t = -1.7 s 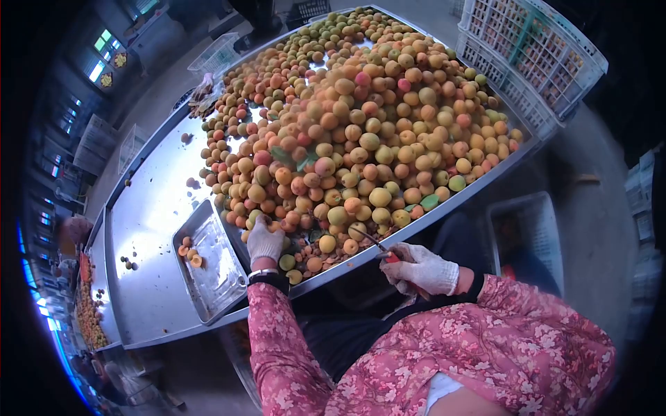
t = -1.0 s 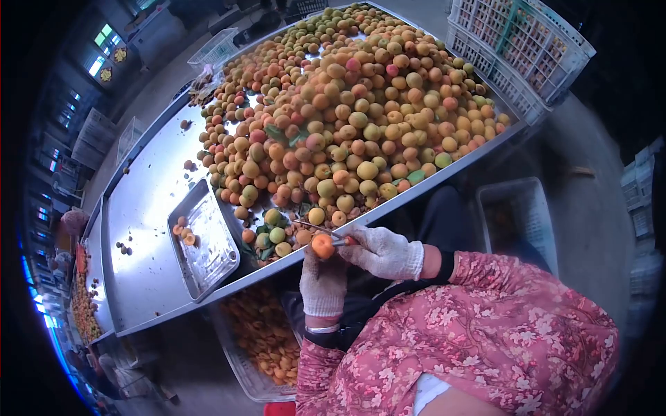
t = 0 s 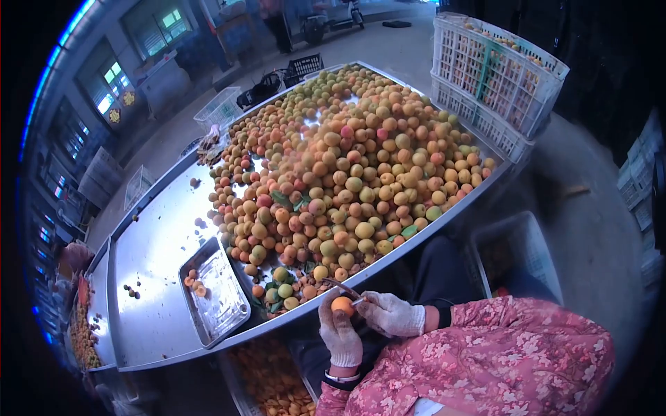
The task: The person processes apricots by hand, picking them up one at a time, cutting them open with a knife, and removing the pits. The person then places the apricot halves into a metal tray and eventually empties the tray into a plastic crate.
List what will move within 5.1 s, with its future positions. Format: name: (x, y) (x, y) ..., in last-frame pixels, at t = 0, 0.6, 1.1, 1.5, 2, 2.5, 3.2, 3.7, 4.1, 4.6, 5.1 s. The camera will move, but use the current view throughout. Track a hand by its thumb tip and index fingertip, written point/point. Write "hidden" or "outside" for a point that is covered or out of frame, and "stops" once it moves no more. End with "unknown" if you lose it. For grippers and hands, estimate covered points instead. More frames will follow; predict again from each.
red-handled curved knife: (357, 296) (353, 296) (350, 294) (353, 294) (353, 305) (350, 302) (348, 298) (351, 294) (351, 296) (355, 297) (359, 247)
orange apricot: (342, 307) (339, 305) (336, 296) (321, 296) (319, 296) (325, 289) (327, 288) (329, 286) (338, 293) (339, 292) (347, 300)
left hand: (340, 309)/(337, 293) (340, 306)/(336, 293) (336, 299)/(334, 284) (308, 305)/(314, 279) (307, 305)/(314, 281) (322, 293)/(316, 275) (302, 288)/(322, 273) (313, 287)/(331, 273) (339, 298)/(335, 275) (327, 294)/(333, 278) (349, 300)/(342, 282)
right hand: (359, 304)/(357, 315) (351, 309)/(344, 300) (349, 289)/(363, 310) (353, 303)/(349, 301) (351, 319)/(354, 313) (347, 316)/(349, 304) (345, 309)/(346, 291) (349, 305)/(350, 289) (362, 301)/(344, 271) (346, 307)/(330, 270) (338, 262)/(338, 258)

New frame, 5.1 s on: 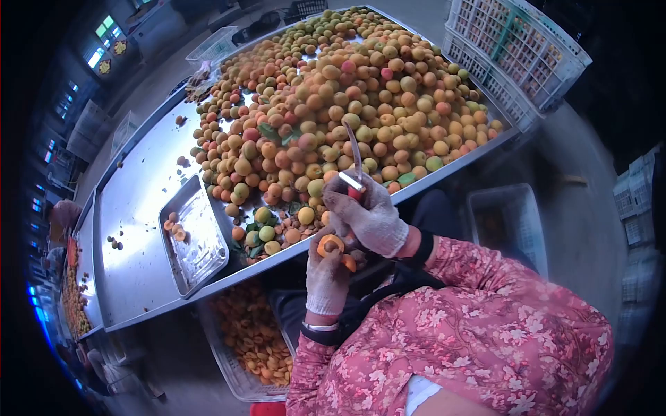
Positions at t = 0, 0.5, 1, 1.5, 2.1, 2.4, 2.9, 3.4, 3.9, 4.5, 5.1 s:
red-handled curved knife: (355, 185) (371, 181) (372, 178) (366, 185) (376, 185) (380, 191) (338, 228) (345, 252) (354, 264) (356, 260) (345, 264)
orange apricot: (334, 249) (346, 249) hidden hidden hidden hidden (179, 213) stops
yellow-orange apricot: hidden hidden hidden hidden (267, 149) (263, 155) (314, 234) (330, 257) (343, 275) (323, 261) (315, 259)
left hand: (337, 249)/(329, 227) (355, 251)/(345, 233) (347, 256)/(340, 253) (234, 189)/(220, 179) (271, 147)/(260, 140) (259, 163)/(271, 154) (325, 244)/(308, 218) (343, 266)/(328, 238) (354, 280)/(340, 259) (328, 267)/(322, 244) (321, 264)/(308, 240)
right hand: (328, 201)/(329, 197) (351, 182)/(356, 195) (351, 183)/(353, 187) (357, 197)/(362, 198) (370, 191)/(368, 200) (377, 190)/(366, 196) (337, 240)/(338, 233) (347, 265)/(354, 259) (350, 277)/(357, 276) (354, 271)/(364, 273) (341, 280)/(351, 270)

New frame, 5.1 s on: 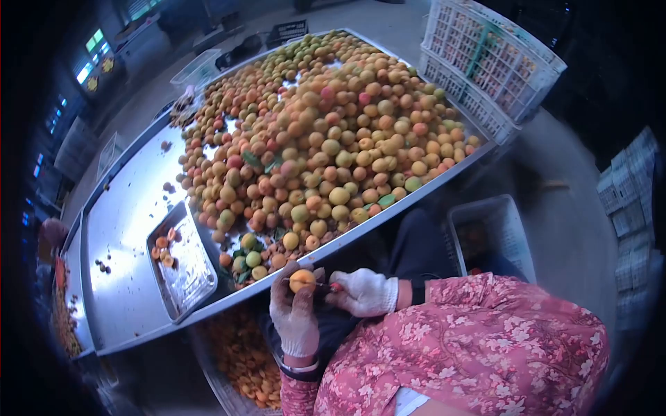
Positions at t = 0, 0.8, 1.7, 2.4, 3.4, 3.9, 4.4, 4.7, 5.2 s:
red-handled curved knife: (331, 286) (323, 268) (325, 261) (329, 269) (339, 256) (332, 233) (334, 226) (331, 211) (343, 211)
yellow-orange apricot: (302, 282) (299, 262) (306, 254) (307, 260) (308, 269) (320, 258) (314, 272) (325, 277) (340, 276)
left hand: (307, 286)/(294, 264) (286, 260)/(297, 242) (300, 255)/(302, 238) (284, 259)/(312, 244) (292, 268)/(304, 249) (323, 274)/(314, 243) (301, 269)/(301, 251) (327, 275)/(312, 256) (340, 270)/(325, 255)
right hand: (328, 301)/(337, 291) (319, 281)/(317, 266) (321, 274)/(324, 268) (326, 282)/(328, 266) (327, 278)/(330, 253) (324, 244)/(322, 244) (318, 244)/(320, 241) (306, 223)/(306, 221) (321, 222)/(323, 220)

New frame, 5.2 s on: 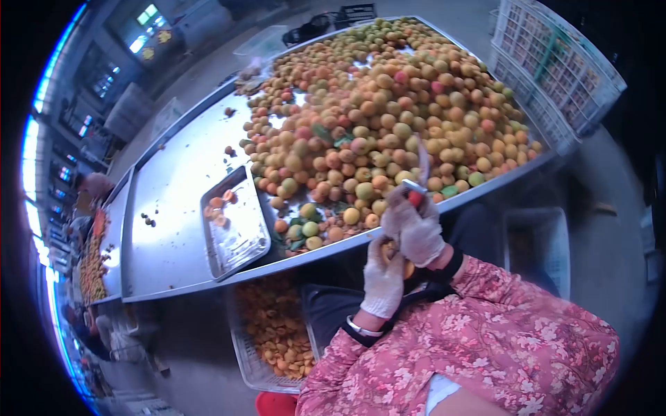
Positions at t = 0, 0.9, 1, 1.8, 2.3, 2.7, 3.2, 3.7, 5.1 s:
red-handled curved knife: (415, 191) (409, 207) (394, 230) (411, 211) (422, 208) (407, 207) (392, 235) (399, 245) (406, 258)
yellow-orange apricot: (395, 257) hidden hidden (222, 225) stops
small orange apricot: hidden hidden hidden hidden (324, 181) (343, 208) (376, 239) (384, 246) (384, 246)
left hand: (400, 250)/(387, 234) (400, 260)/(403, 255) (398, 261)/(399, 258) (251, 233)/(246, 230) (328, 189)/(324, 177) (330, 205)/(342, 196) (366, 237)/(377, 230) (383, 246)/(382, 233) (375, 251)/(383, 229)
right hand: (393, 199)/(394, 197) (394, 227)/(398, 219) (386, 251)/(391, 233) (400, 221)/(401, 223) (416, 213)/(414, 221) (402, 213)/(396, 223) (390, 245)/(391, 246) (397, 255)/(399, 255) (402, 270)/(405, 268)

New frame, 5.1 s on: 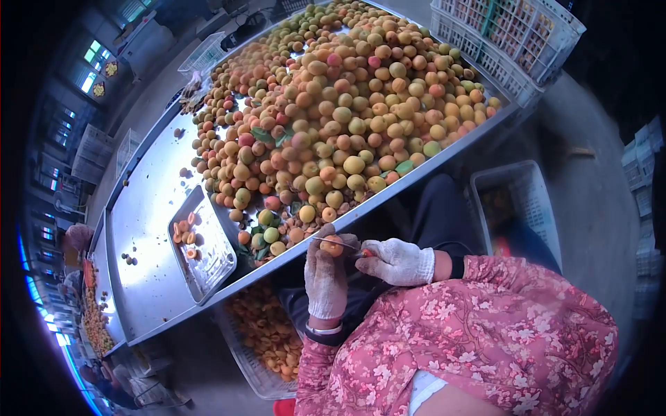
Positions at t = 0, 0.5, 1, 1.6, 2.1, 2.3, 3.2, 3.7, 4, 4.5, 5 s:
red-handled curved knife: (361, 252) (349, 251) (340, 244) (339, 244) (339, 243) (341, 244) (344, 243) (345, 240) (350, 241) (349, 252) (353, 254)
small orange apricot: (332, 245) (320, 245) (315, 235) (313, 237) (311, 234) (313, 234) (317, 237) (320, 234) (327, 237) (336, 248) (337, 248)
left hand: (321, 254)/(330, 227) (318, 250)/(318, 226) (295, 236)/(319, 216) (292, 236)/(318, 219) (290, 233)/(311, 216) (292, 233)/(315, 216) (305, 234)/(319, 224) (303, 232)/(327, 220) (318, 236)/(325, 223) (338, 243)/(340, 230) (339, 252)/(338, 230)
right hand: (358, 266)/(363, 262) (344, 267)/(353, 259) (335, 258)/(334, 239) (336, 258)/(335, 237) (336, 257)/(335, 237) (337, 257)/(339, 242) (340, 256)/(346, 251) (341, 254)/(349, 246) (346, 256)/(352, 256) (346, 264)/(355, 263) (353, 264)/(345, 233)

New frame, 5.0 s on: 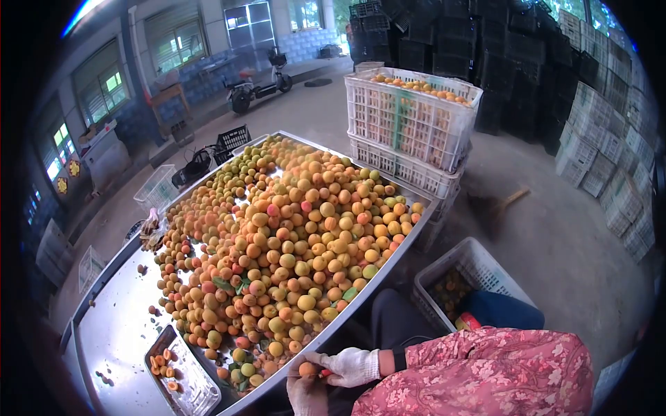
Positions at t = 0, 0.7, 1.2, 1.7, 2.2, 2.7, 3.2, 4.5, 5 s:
red-handled curved knife: (324, 372) (314, 365) (319, 383) (289, 328) (307, 335) (322, 311) (331, 304) (326, 328) (323, 331)
small orange apricot: (308, 370) (302, 366) (299, 374) (307, 377) (311, 373) (323, 366) (330, 369) (176, 386) (176, 386)
left hand: (310, 373)/(305, 356) (301, 377)/(293, 358) (285, 373)/(287, 357) (298, 376)/(296, 362) (313, 370)/(305, 361) (330, 366)/(320, 354) (339, 368)/(329, 355) (215, 319)/(200, 315) (216, 325)/(210, 316)
right hand: (325, 380)/(312, 358) (315, 374)/(304, 364) (326, 384)/(294, 365) (274, 341)/(272, 336) (289, 346)/(289, 341) (304, 317)/(306, 319) (317, 305)/(325, 316) (320, 340)/(321, 338) (319, 337)/(318, 343)

